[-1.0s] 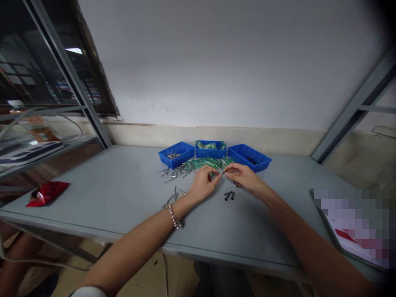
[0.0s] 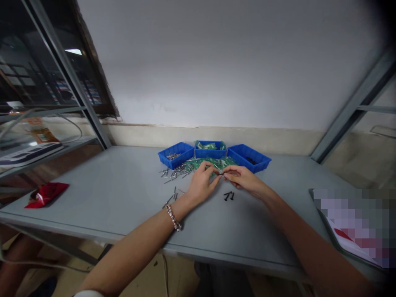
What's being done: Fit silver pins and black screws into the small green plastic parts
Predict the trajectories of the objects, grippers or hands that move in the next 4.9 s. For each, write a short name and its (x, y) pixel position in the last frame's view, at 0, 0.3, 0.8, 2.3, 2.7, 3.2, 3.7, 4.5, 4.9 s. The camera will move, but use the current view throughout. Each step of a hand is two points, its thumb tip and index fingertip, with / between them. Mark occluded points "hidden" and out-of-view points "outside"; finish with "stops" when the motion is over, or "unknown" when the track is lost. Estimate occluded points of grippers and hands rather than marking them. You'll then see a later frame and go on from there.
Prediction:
right hand: (222, 175)/(221, 174) (222, 171)/(222, 176) (222, 174)/(222, 175) (240, 168)/(237, 166) (240, 182)/(235, 183) (237, 180)/(231, 179) (228, 179)/(226, 174) (225, 169)/(225, 177) (225, 170)/(225, 178)

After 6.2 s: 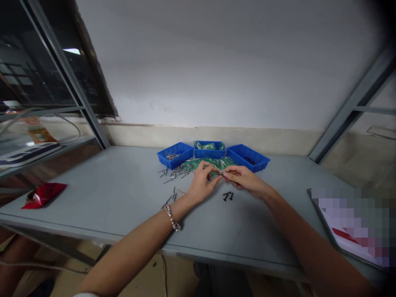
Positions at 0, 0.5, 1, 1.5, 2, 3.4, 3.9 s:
right hand: (223, 174)/(223, 178) (222, 177)/(221, 175) (223, 174)/(223, 178) (221, 177)/(222, 177) (222, 176)/(223, 180) (249, 159)/(249, 156) (236, 180)/(241, 181)

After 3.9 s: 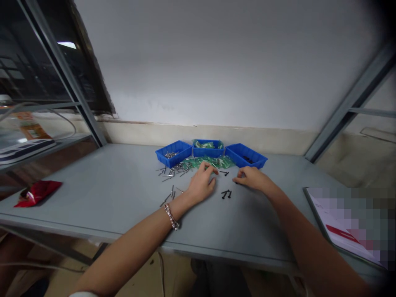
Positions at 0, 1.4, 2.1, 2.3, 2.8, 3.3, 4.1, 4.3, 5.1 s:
silver pin: hidden (222, 177) (221, 177) (221, 175) (221, 175) (221, 175) (221, 174) (229, 167) hidden
left hand: (214, 178)/(217, 174) (220, 180)/(221, 179) (220, 180)/(218, 176) (219, 177)/(218, 178) (218, 177)/(218, 175) (219, 175)/(218, 177) (219, 175)/(217, 176) (219, 178)/(217, 174) (218, 183)/(222, 181)
right hand: (234, 179)/(239, 180) (223, 172)/(230, 183) (222, 178)/(226, 183) (222, 178)/(223, 181) (222, 175)/(226, 181) (222, 172)/(226, 180) (222, 174)/(223, 179) (228, 168)/(228, 169) (253, 157)/(255, 158)

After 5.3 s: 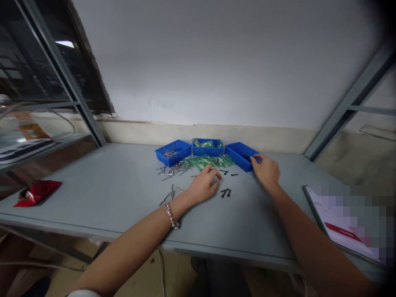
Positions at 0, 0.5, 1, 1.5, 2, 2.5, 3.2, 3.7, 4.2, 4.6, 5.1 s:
black screw: (223, 195) (223, 195) (223, 195) (223, 195) (223, 195) (223, 195) (224, 193) (220, 180) hidden hidden hidden
black screw: (225, 191) (225, 191) (225, 190) (221, 175) (220, 174) (220, 174) hidden hidden hidden hidden hidden
black screw: (229, 193) (229, 193) (229, 193) (229, 193) (229, 193) (229, 193) (229, 193) (229, 193) (229, 193) (232, 191) (227, 174)
left hand: (217, 182)/(221, 180) (216, 181)/(220, 178) (215, 179)/(219, 177) (216, 172)/(216, 180) (218, 171)/(215, 179) (217, 172)/(217, 175) (227, 198)/(223, 189) (220, 182)/(220, 182) (223, 182)/(221, 174) (235, 198)/(230, 191) (236, 193)/(229, 189)
right hand: (252, 157)/(253, 157) (234, 170)/(232, 169) (228, 190)/(227, 190) (222, 177)/(223, 178) (222, 174)/(222, 175) (220, 172)/(224, 178) (237, 161)/(237, 158) (226, 179)/(227, 184) (236, 159)/(236, 165) (239, 157)/(239, 155) (229, 170)/(232, 175)

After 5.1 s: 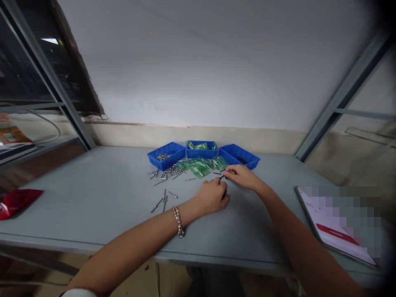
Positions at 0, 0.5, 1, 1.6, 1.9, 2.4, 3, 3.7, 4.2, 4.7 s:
black screw: (229, 178) (229, 178) (229, 178) (229, 178) (223, 174) (216, 173) hidden hidden hidden hidden
black screw: hidden hidden hidden (221, 177) (221, 177) (221, 177) (221, 177) (220, 176) (215, 170) (214, 171)
left hand: (230, 197)/(224, 192) (221, 178)/(219, 178) (221, 177)/(218, 172) (215, 177)/(215, 169) (216, 177)/(216, 172) (213, 173)/(216, 173) (213, 169)/(213, 164) (212, 174)/(213, 169) (214, 169)/(219, 178) (215, 172)/(214, 172)
right hand: (223, 173)/(227, 178) (222, 170)/(227, 183) (224, 170)/(227, 177) (235, 177)/(230, 175) (229, 176)/(226, 176) (219, 178)/(216, 174) (233, 158)/(233, 160) (225, 178)/(221, 178) (219, 168)/(219, 169) (217, 166)/(218, 172)

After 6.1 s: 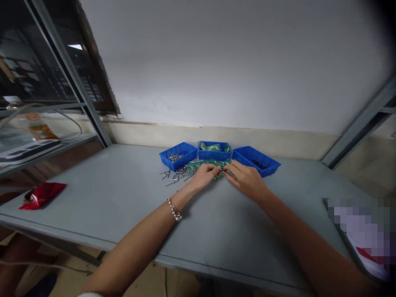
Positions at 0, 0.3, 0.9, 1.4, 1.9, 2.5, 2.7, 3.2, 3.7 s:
left hand: (222, 166)/(220, 177) (223, 167)/(222, 171) (223, 170)/(220, 159) (223, 172)/(222, 163) (221, 172)/(222, 170) (220, 169)/(220, 172) (220, 169)/(221, 170) (223, 172)/(223, 165) (219, 173)/(220, 163)
right hand: (226, 172)/(224, 171) (225, 169)/(226, 170) (248, 157)/(248, 159) (240, 172)/(238, 173) (232, 172)/(231, 172) (226, 169)/(225, 169) (228, 164)/(227, 176) (229, 164)/(230, 171) (253, 158)/(254, 153)

